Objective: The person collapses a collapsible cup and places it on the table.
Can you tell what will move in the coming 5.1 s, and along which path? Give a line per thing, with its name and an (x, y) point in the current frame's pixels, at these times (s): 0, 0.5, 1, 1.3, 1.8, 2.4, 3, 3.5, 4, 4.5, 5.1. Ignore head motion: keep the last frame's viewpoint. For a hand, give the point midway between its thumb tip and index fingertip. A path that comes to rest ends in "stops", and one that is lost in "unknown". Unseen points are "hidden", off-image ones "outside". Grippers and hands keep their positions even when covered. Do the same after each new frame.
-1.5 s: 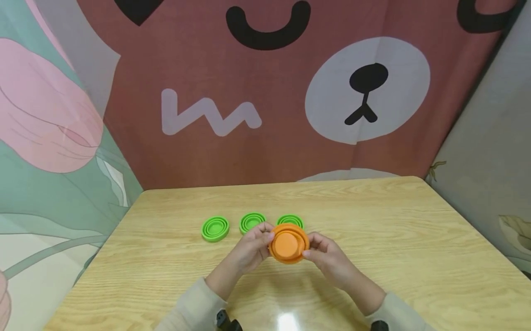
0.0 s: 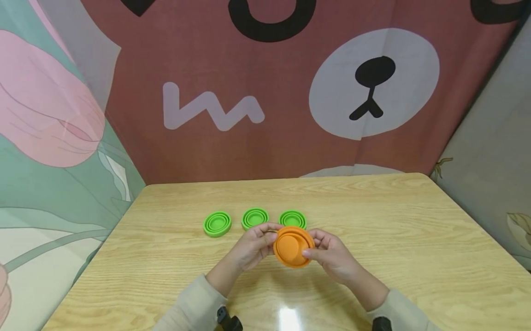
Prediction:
orange collapsible cup: (293, 247) (293, 249) (294, 247) (294, 246) (290, 240) (293, 240) (297, 239) (299, 241) (309, 237) (324, 232) (341, 226)
left hand: (284, 233) (285, 236) (286, 235) (285, 235) (282, 228) (286, 232) (287, 235) (287, 235) (299, 231) (315, 228) (332, 227)
right hand: (303, 247) (303, 246) (305, 245) (305, 243) (305, 240) (309, 240) (312, 243) (313, 241) (318, 238) (335, 232) (351, 227)

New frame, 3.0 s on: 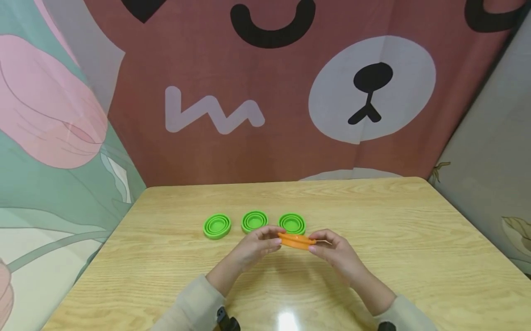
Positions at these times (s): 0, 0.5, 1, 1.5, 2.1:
orange collapsible cup: (296, 241) (298, 242) (308, 239) (323, 234) (339, 229)
left hand: (287, 237) (286, 237) (298, 233) (314, 230) (331, 229)
right hand: (311, 244) (312, 243) (317, 240) (333, 234) (349, 229)

